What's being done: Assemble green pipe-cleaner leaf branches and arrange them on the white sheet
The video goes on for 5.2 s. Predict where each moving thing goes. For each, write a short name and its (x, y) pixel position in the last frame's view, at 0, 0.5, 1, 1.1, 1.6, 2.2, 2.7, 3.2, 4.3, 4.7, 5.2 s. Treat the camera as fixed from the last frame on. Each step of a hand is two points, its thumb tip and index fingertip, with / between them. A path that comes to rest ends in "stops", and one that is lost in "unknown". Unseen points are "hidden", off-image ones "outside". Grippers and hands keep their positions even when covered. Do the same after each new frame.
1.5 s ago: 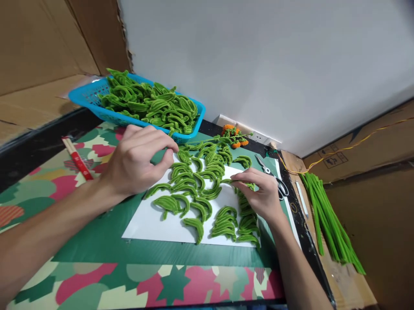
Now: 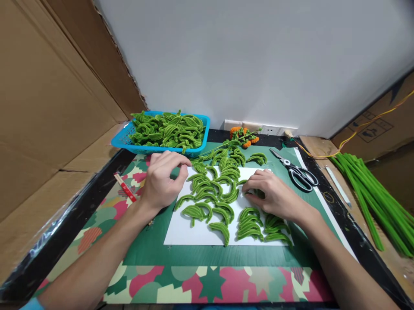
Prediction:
curved green pipe-cleaner leaf: (243, 183) (241, 182) (244, 181) (245, 181) (247, 182) (247, 182) (247, 182) (245, 182) (242, 194) (240, 192) (246, 199)
left hand: (186, 164)/(190, 169) (188, 163)/(191, 169) (183, 159)/(185, 165) (184, 159)/(186, 165) (185, 160)/(187, 166) (183, 160)/(186, 166) (183, 160)/(186, 167) (185, 162)/(188, 168) (186, 162)/(188, 169) (224, 219)/(241, 207) (224, 214)/(234, 207)
right hand: (247, 194)/(244, 197) (245, 190)/(241, 196) (252, 188)/(245, 190) (253, 187)/(248, 189) (255, 186)/(255, 190) (297, 158)/(295, 162) (252, 182)/(248, 177) (248, 186)/(247, 189) (249, 192)/(246, 193) (246, 192)/(243, 194) (250, 200)/(244, 203)

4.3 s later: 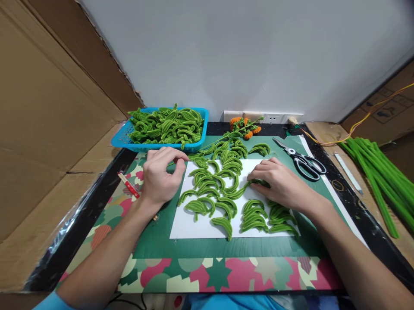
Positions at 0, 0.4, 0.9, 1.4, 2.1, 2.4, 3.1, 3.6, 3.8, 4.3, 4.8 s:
curved green pipe-cleaner leaf: (245, 187) (243, 184) (249, 191) (252, 195) stops
curved green pipe-cleaner leaf: (258, 151) (258, 151) (258, 151) (258, 151) (258, 151) (254, 148) (250, 156) (245, 162) (248, 162) stops
left hand: (183, 158)/(186, 164) (226, 213)/(243, 200) (226, 208)/(236, 201) (238, 228)/(236, 223) (230, 212)/(232, 214) (225, 207)/(227, 210) (222, 204)/(225, 207) (221, 200)/(223, 204) stops
right hand: (250, 184)/(248, 186) (248, 184)/(245, 187) (252, 193)/(246, 195) (258, 191)/(251, 196) (268, 154)/(261, 153) (260, 149)/(258, 147) (255, 155)/(256, 159) (249, 163)/(250, 166) (253, 161)/(253, 162) (254, 163)/(252, 163) (255, 164)/(254, 168)

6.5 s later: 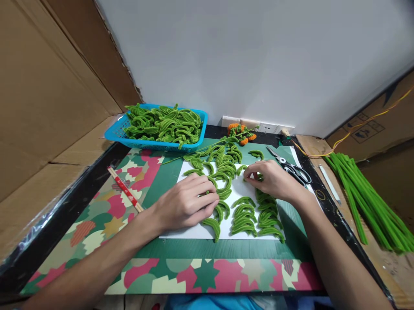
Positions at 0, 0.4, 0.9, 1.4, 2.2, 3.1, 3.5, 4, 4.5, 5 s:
curved green pipe-cleaner leaf: (243, 168) (243, 167) (242, 169) (240, 167) (245, 169) (238, 191) (243, 190) (243, 190) (245, 185) (242, 182)
left hand: (216, 200)/(216, 203) (216, 200)/(216, 203) (216, 199)/(216, 203) (215, 200)/(215, 204) (214, 199)/(216, 203) (214, 198)/(216, 201) (218, 206)/(222, 206) (223, 213)/(233, 205) (235, 214)/(242, 198) (234, 213)/(244, 195)
right hand: (249, 179)/(244, 182) (250, 183)/(247, 183) (247, 172)/(245, 175) (246, 169)/(245, 173) (249, 170)/(248, 171) (246, 193)/(240, 192) (250, 189)/(241, 189) (247, 192)/(242, 191) (249, 189)/(243, 182) (248, 185)/(243, 185)

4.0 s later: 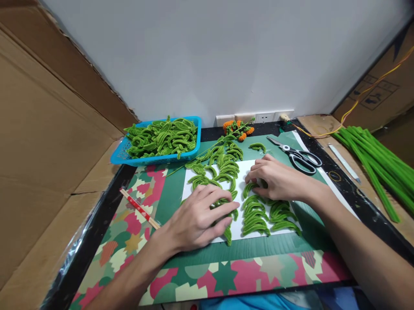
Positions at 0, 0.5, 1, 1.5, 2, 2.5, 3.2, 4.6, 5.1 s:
curved green pipe-cleaner leaf: (248, 187) (250, 182) (246, 179) (247, 177) (249, 179) (249, 184) (252, 190) stops
curved green pipe-cleaner leaf: (257, 146) (257, 146) (257, 146) (257, 146) (257, 146) (257, 146) (257, 147) (254, 157) (249, 151)
left hand: (229, 215)/(239, 206) (243, 214)/(249, 196) (242, 212)/(250, 193) (250, 198)/(250, 189) (249, 184)/(247, 182) (247, 187)/(248, 188) (248, 195)/(251, 194) (256, 159)/(255, 149) (256, 153)/(246, 154)
right hand: (253, 189)/(248, 188) (254, 185)/(247, 180) (253, 181)/(248, 182) (250, 180)/(249, 183) (251, 179)/(251, 178) (253, 184)/(255, 186) (267, 151)/(260, 149) (255, 157)/(258, 149) (256, 158)/(254, 156)

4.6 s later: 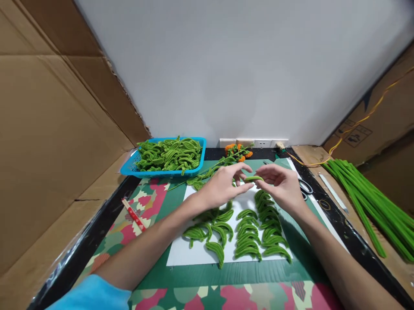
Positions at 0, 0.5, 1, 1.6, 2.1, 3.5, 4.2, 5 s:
curved green pipe-cleaner leaf: (252, 179) (252, 173) (249, 174) (251, 176) (249, 176) (244, 191) (252, 201) (251, 205)
left hand: (254, 182)/(253, 172) (254, 177)/(246, 176) (255, 176)/(244, 177) (253, 175)/(245, 182) (256, 174)/(248, 178) (242, 191)/(245, 191) (249, 199)/(250, 201) (254, 205)/(258, 203)
right hand: (253, 180)/(256, 173) (254, 181)/(252, 179) (253, 181)/(250, 181) (256, 179)/(251, 180) (255, 180)/(249, 180) (254, 186)/(249, 188) (261, 180)/(253, 178) (268, 190)/(265, 189)

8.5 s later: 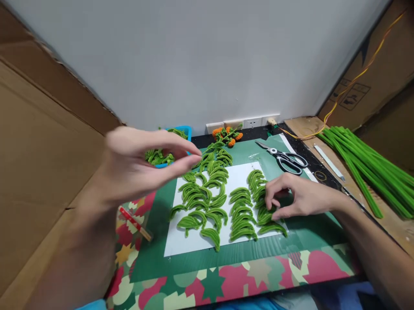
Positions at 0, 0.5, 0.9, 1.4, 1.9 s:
right hand: (270, 223)/(271, 216) (255, 183)/(254, 188) (218, 201)/(215, 200) (221, 195)/(216, 199) unknown

